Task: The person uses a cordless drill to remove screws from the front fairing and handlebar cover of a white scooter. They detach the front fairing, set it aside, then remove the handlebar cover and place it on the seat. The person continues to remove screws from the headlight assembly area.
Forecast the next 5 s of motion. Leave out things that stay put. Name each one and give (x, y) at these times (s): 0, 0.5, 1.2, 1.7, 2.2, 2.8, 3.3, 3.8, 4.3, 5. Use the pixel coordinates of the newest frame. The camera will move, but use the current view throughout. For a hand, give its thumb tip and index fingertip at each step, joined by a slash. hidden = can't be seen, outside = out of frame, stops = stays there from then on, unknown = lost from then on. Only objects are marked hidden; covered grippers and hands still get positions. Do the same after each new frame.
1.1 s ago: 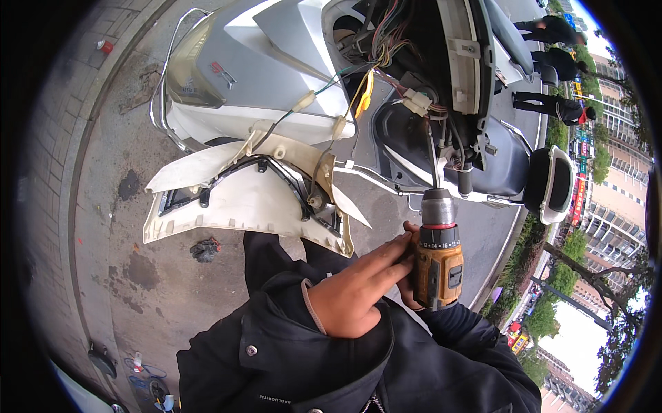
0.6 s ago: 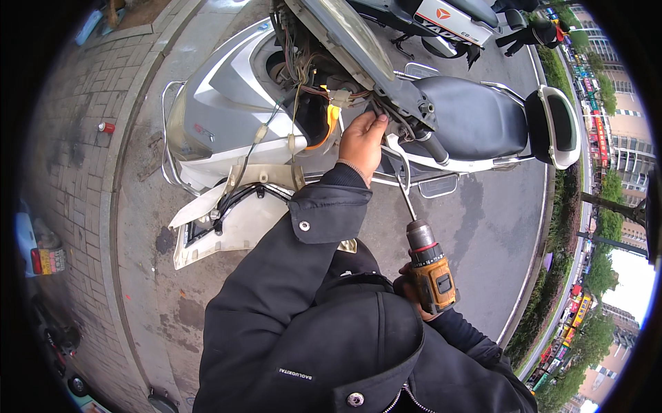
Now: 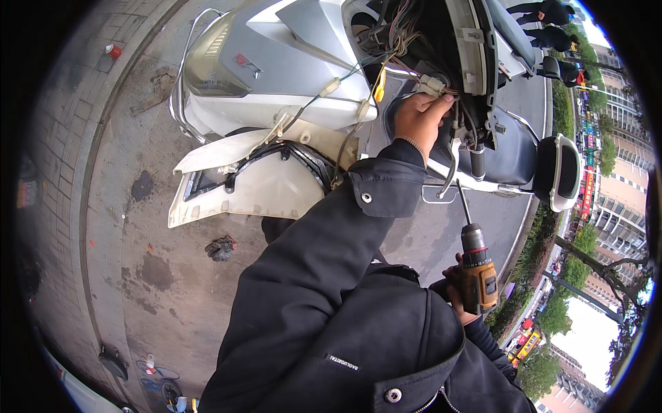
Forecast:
orange and black cordless drill: (477, 276) (480, 267) (472, 275) (468, 277) (469, 269) (468, 261) (466, 267) (461, 269) (456, 268) (457, 264)
left hand: (446, 97)/(443, 98) (450, 94)/(447, 94) (450, 50)/(447, 55) (440, 39)/(444, 40) (428, 42)/(434, 42) (433, 53)/(436, 43) (445, 57)/(448, 32) (461, 66)/(448, 31) (426, 51)/(427, 29) (427, 136)/(434, 117)
right hand: (447, 288)/(459, 263) (449, 287)/(459, 256) (443, 294)/(455, 262) (440, 295)/(453, 263) (443, 290)/(454, 258) (441, 284)/(452, 252) (440, 284)/(452, 256) (436, 287)/(448, 258) (432, 282)/(444, 257) (434, 277)/(446, 253)

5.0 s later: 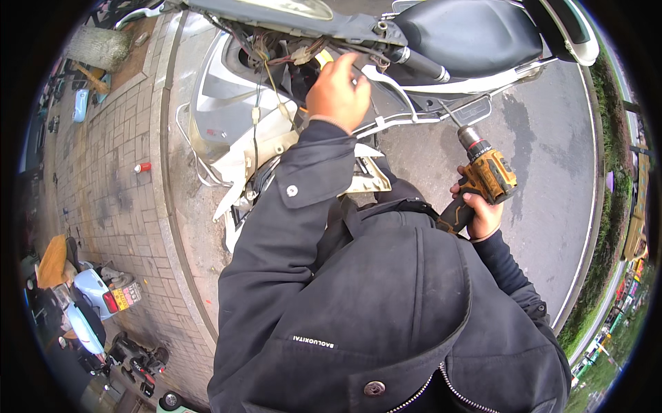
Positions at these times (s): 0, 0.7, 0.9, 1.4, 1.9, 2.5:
orange and black cordless drill: (488, 171) (491, 170) (490, 170) (482, 166) (428, 168) (443, 168)
left hand: (360, 76)/(352, 58) (361, 62)/(363, 50) (353, 66)/(361, 55) (285, 94)/(284, 85) (247, 37)/outside (217, 28)/outside
right hand: (468, 197)/(471, 166) (472, 198)/(473, 166) (471, 200)/(472, 167) (458, 198)/(456, 158) (426, 193)/(419, 171) (439, 192)/(434, 161)

